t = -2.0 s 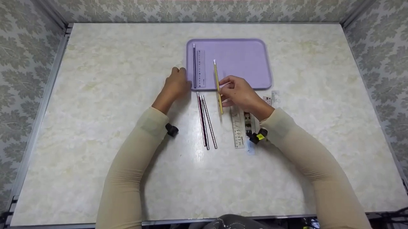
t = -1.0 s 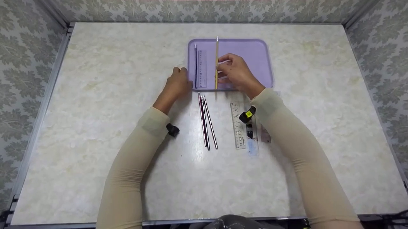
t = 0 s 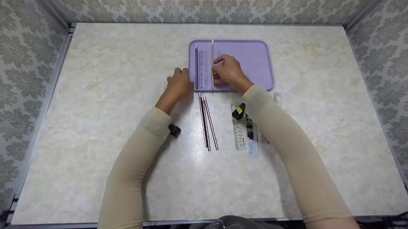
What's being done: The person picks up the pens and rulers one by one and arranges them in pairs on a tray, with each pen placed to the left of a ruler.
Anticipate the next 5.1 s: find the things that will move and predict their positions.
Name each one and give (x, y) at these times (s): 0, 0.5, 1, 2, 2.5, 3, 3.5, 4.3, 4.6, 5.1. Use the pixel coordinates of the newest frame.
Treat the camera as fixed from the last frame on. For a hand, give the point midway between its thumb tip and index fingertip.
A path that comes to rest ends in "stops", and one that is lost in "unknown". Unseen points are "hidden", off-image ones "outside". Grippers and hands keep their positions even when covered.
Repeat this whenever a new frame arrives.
right hand: (209, 66) (209, 66) (210, 67) (208, 68) (208, 69) (208, 69) (208, 69) (216, 67) (218, 75) (225, 95)

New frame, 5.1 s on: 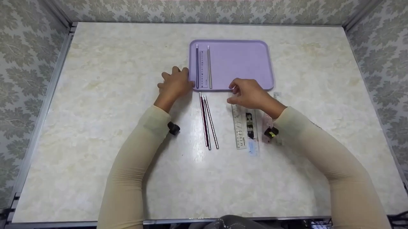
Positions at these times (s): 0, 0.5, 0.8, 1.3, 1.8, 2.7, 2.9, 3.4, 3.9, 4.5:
clear stencil ruler: (238, 125) (238, 125) (238, 125) (238, 125) (238, 125) (240, 123) (240, 122) (238, 116) (235, 111) (234, 95)
right hand: (225, 95) (229, 108) (230, 111) (228, 111) (229, 111) (232, 107) (232, 106) (230, 99) (228, 93) (229, 78)

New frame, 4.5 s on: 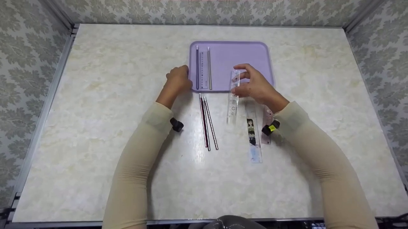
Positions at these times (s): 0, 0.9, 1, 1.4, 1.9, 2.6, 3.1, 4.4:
clear stencil ruler: (234, 96) (227, 79) (227, 78) (225, 70) (223, 66) (219, 67) (217, 68) (216, 70)
right hand: (229, 79) (223, 63) (223, 62) (221, 56) (218, 52) (214, 55) (213, 55) (214, 59)

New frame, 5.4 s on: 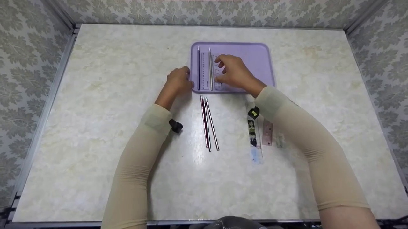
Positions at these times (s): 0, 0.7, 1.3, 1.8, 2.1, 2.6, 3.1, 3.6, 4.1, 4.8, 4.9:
red striped pencil: (212, 124) (212, 124) (212, 124) (213, 125) (214, 126) (215, 127) (217, 126) (220, 126) (231, 124) (228, 122) (228, 121)
right hand: (211, 71) (203, 105) (201, 109) (201, 109) (202, 109) (202, 109) (206, 109) (212, 108) (218, 110) (216, 106) (216, 104)

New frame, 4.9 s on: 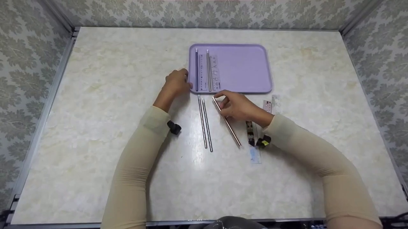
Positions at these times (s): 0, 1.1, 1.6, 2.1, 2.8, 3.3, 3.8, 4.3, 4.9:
red striped pencil: (227, 122) (230, 99) (229, 82) (226, 72) (226, 67) (224, 67) (223, 69) stops
right hand: (214, 105) (222, 81) (224, 66) (222, 56) (223, 52) (220, 53) (220, 55) (220, 57) (223, 59)

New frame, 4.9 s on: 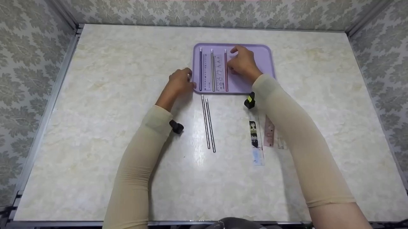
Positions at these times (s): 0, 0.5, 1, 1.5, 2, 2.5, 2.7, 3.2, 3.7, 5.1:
clear ruler with black and blue cartoon print: (254, 134) (254, 134) (254, 134) (254, 134) (254, 134) (254, 134) (254, 134) (255, 133) (255, 131) (258, 118)
right hand: (227, 59) (229, 61) (231, 72) (235, 93) (242, 111) (245, 117) (246, 117) (245, 116) (246, 111) (251, 98)

